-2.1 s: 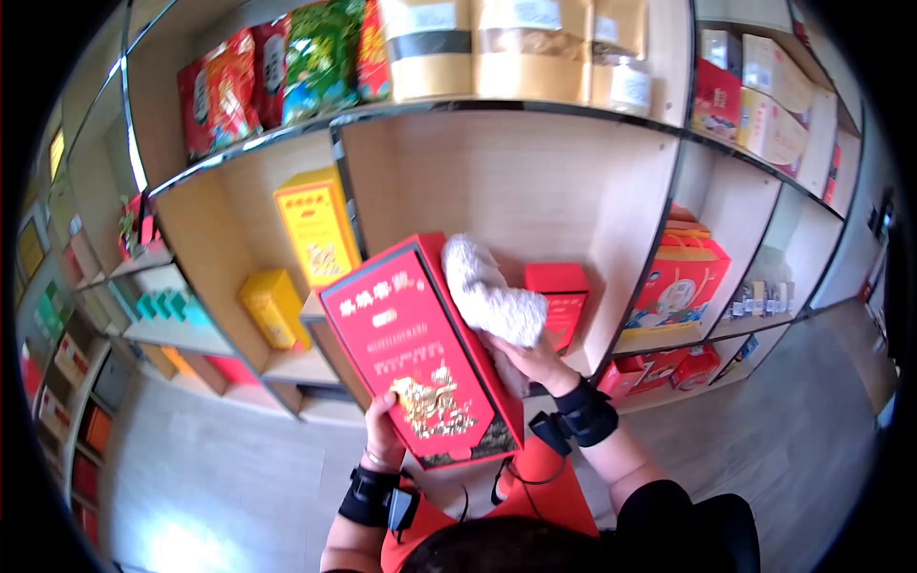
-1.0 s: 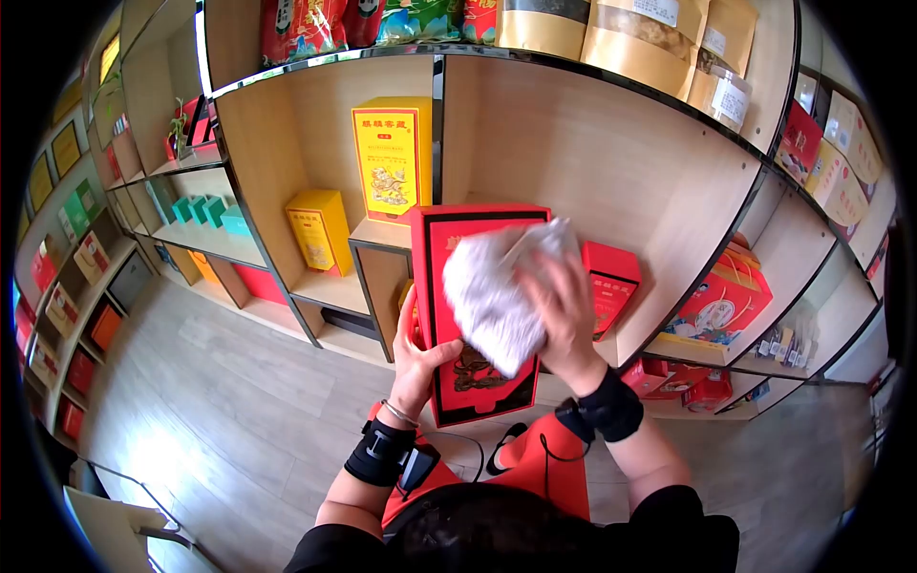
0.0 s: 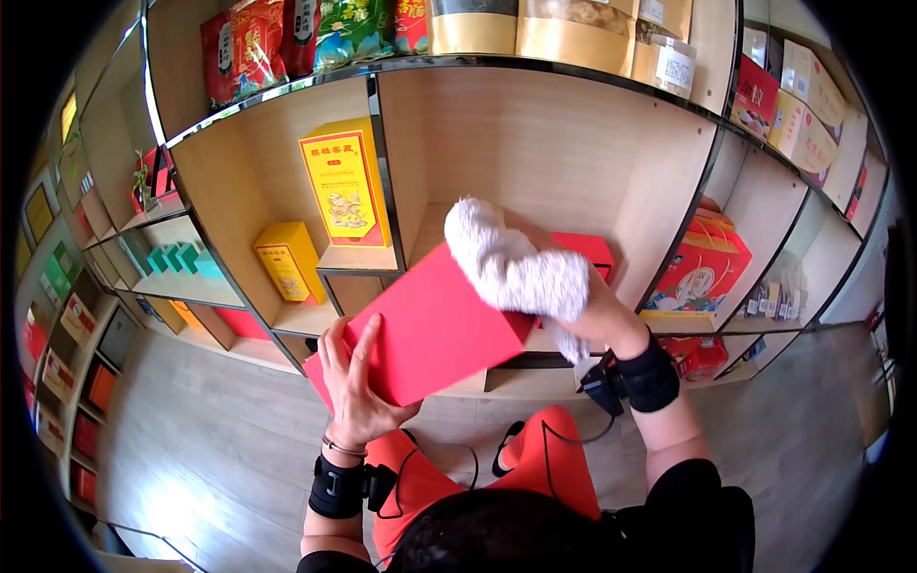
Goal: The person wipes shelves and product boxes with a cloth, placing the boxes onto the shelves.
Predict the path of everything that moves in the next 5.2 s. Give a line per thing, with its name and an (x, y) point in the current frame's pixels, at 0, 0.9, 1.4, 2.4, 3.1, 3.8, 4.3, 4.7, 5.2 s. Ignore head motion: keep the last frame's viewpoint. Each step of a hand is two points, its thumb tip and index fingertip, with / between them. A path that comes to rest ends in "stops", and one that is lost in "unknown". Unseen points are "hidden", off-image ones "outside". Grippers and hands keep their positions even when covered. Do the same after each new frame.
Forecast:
white cloth: (513, 269) (518, 267) (520, 267) (457, 208) (410, 110) (574, 46) (434, 60) (351, 121) (399, 261)
large red gift box with gold emblem: (427, 329) (437, 361) (309, 342) (301, 362) (270, 380) (274, 363) (290, 358) (266, 361) (250, 382)
left hand: (412, 386)/(375, 316) (384, 408)/(394, 368) (277, 383)/(295, 358) (285, 419)/(289, 408) (251, 437)/(262, 412) (254, 434)/(271, 407) (267, 414)/(285, 412) (242, 428)/(262, 397) (228, 447)/(242, 418)

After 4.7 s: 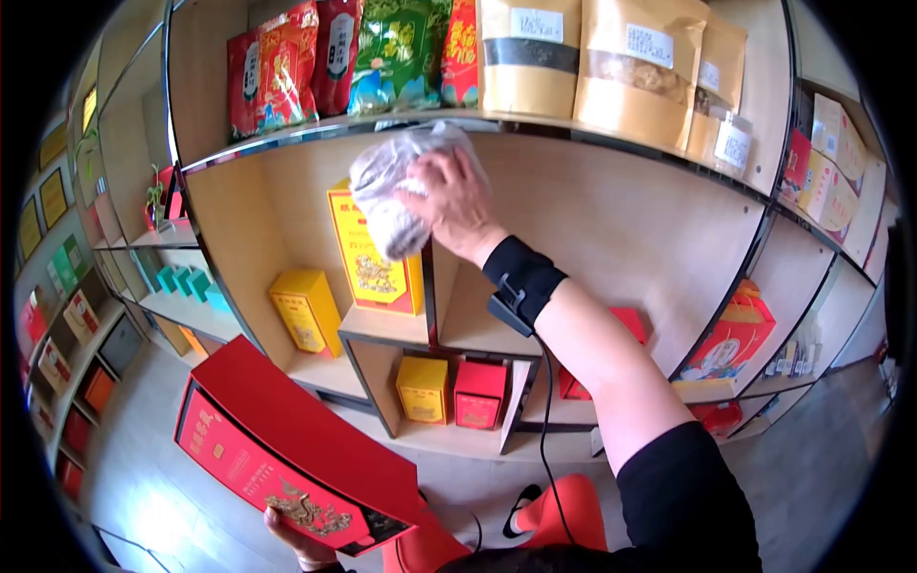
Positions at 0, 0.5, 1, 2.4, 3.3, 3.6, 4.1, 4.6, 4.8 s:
white cloth: (394, 186) (433, 340) (552, 349) (541, 324) (524, 325) (523, 330) (521, 341) (586, 430) (598, 438)
large red gift box with gold emblem: (291, 451) (270, 469) (332, 435) (512, 245) (508, 236) (508, 234) (501, 249) stops
left hand: (261, 512)/(281, 477) (245, 528)/(258, 494) (299, 501)/(317, 470) (505, 274)/(484, 244) (490, 270)/(470, 255) (492, 273)/(464, 263) (380, 290)/(364, 270) (571, 388)/(576, 358) (586, 383)/(567, 338)
right hand: (413, 201)/(405, 196) (453, 347)/(447, 343) (565, 359)/(568, 345) (540, 309)/(540, 289) (522, 307)/(534, 275) (520, 314)/(530, 282) (521, 330)/(521, 316) (593, 414)/(590, 419) (608, 426)/(603, 428)

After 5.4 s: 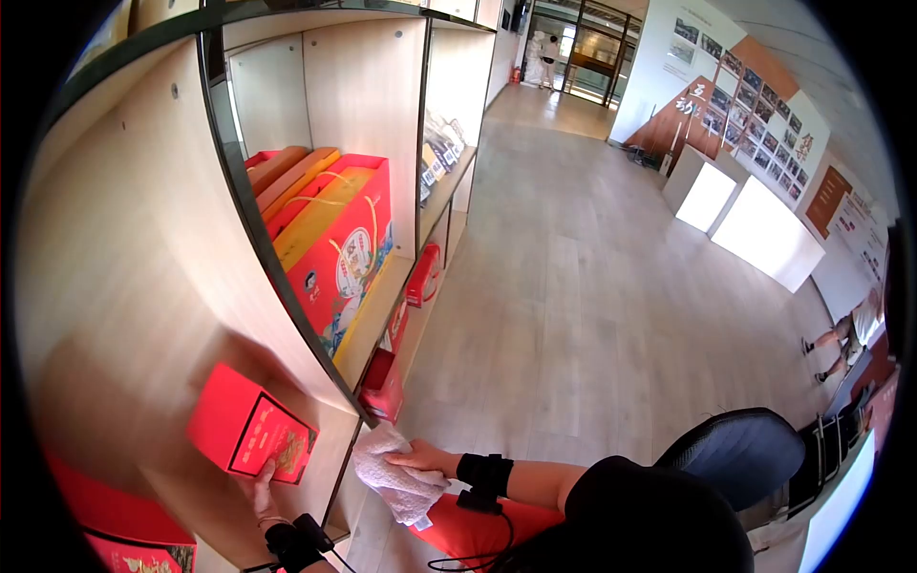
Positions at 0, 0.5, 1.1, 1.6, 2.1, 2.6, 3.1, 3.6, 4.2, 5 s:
white cloth: (397, 474) (394, 464) (282, 502) (300, 528) outside outside outside outside outside (317, 447)
smaller red gift box with gold emblem: (255, 427) (238, 428) outside outside outside outside outside outside hidden outside
left hand: (271, 463)/(230, 445) (267, 446)/(214, 445) (364, 561)/(276, 549) outside outside outside unknown
right hand: (384, 458)/(389, 463) (391, 454)/(385, 449) (311, 506)/(287, 476) (330, 546)/(306, 516) outside outside outside outside outside (332, 449)/(318, 436)

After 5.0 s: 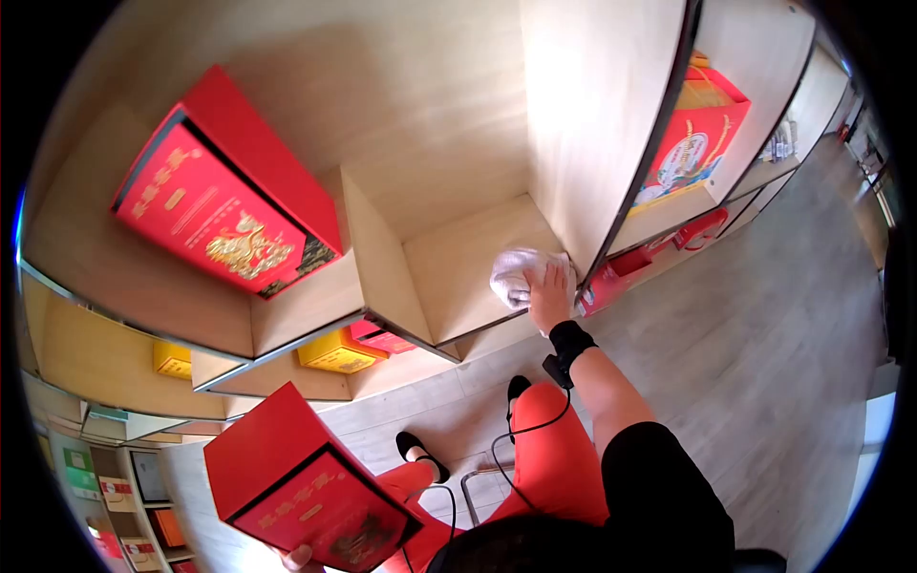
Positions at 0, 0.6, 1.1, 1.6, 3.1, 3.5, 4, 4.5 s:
white cloth: (523, 275) (431, 240) (464, 323) (561, 318) outside outside (302, 440) (560, 271)
smaller red gift box with gold emblem: (304, 487) (305, 454) (312, 466) (295, 515) outside (249, 548) (321, 558) (494, 374)
left hand: (302, 546)/(265, 495) (299, 505)/(278, 471) (307, 528)/(284, 486) outside/(261, 538) outside/(233, 567) outside/(229, 543) outside/(250, 538) (462, 438)/(426, 354)
right hand: (534, 288)/(533, 267) (445, 249)/(438, 229) (482, 330)/(470, 315) (560, 322)/(565, 314) (595, 12)/outside outside (303, 471)/(287, 429) (548, 287)/(531, 273)

